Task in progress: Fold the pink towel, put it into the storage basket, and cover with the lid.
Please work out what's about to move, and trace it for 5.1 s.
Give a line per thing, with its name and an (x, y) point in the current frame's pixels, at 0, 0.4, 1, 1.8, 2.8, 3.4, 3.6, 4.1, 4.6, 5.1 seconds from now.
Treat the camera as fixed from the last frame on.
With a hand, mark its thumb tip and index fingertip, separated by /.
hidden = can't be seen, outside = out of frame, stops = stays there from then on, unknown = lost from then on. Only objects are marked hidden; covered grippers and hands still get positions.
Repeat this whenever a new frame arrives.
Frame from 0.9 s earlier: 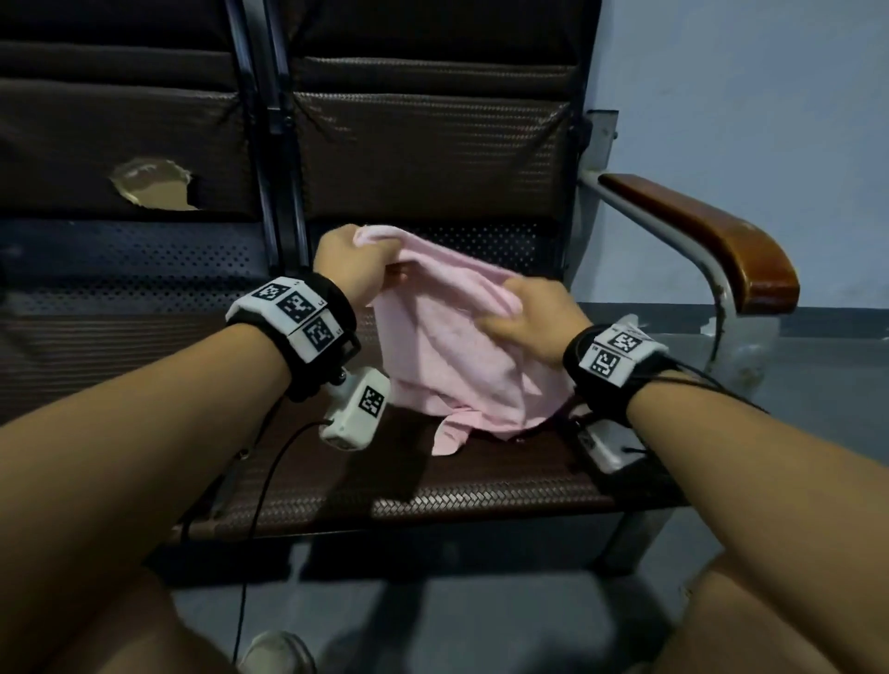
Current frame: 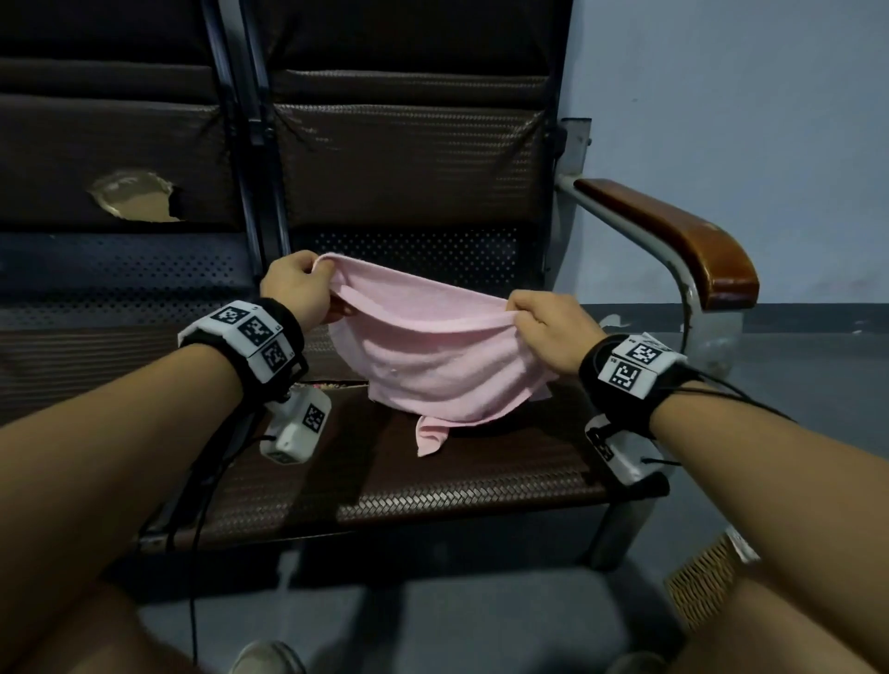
pink towel: (438, 345) (433, 358) (439, 341) (431, 296) (443, 201) (449, 384) (436, 363) (434, 371) (424, 367) (432, 383)
left hand: (324, 263)/(338, 279) (311, 279)/(336, 280) (366, 279)/(356, 277) (469, 176)/(472, 198) (404, 168)/(397, 164) (398, 366)/(396, 371) (390, 334)/(386, 340) (400, 373)/(398, 369) (390, 383)/(378, 395) (384, 360)/(371, 354)
right hand: (521, 315)/(518, 329) (526, 329)/(509, 334) (513, 299)/(549, 330) (446, 152)/(434, 183) (497, 166)/(487, 182) (488, 367)/(495, 371) (472, 340)/(475, 338) (452, 354)/(450, 344) (476, 366)/(479, 374) (463, 362)/(472, 359)

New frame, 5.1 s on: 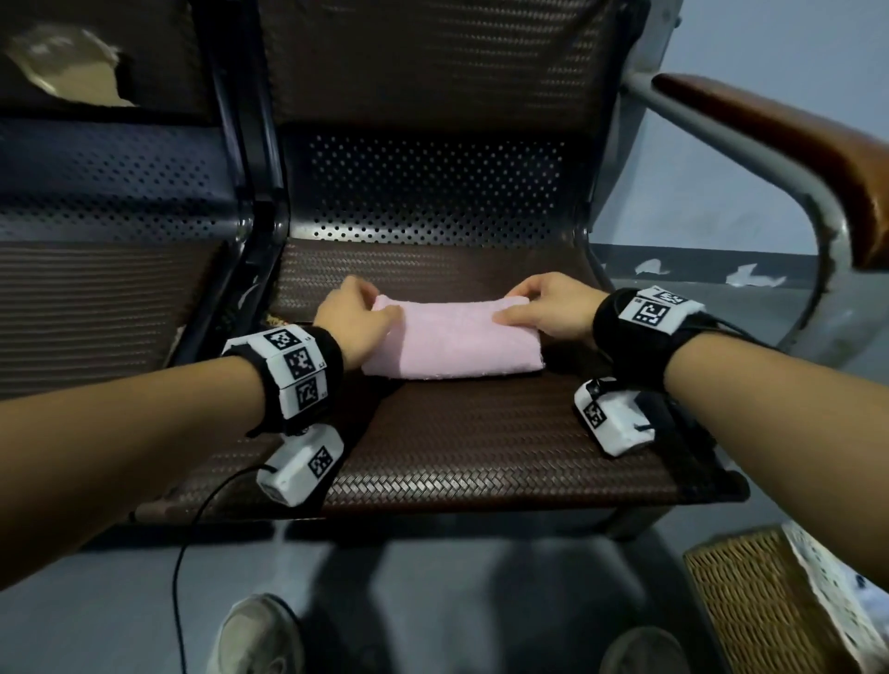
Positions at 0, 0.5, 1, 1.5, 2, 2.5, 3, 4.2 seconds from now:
pink towel: (453, 338) (444, 330) (862, 425) outside outside outside outside hidden
left hand: (395, 306)/(378, 295) (424, 331)/(429, 309) outside outside outside/(858, 559) outside outside (873, 536)/(837, 504)
right hand: (492, 313)/(502, 310) (464, 348)/(450, 301) (850, 375)/(819, 327) outside outside outside outside outside

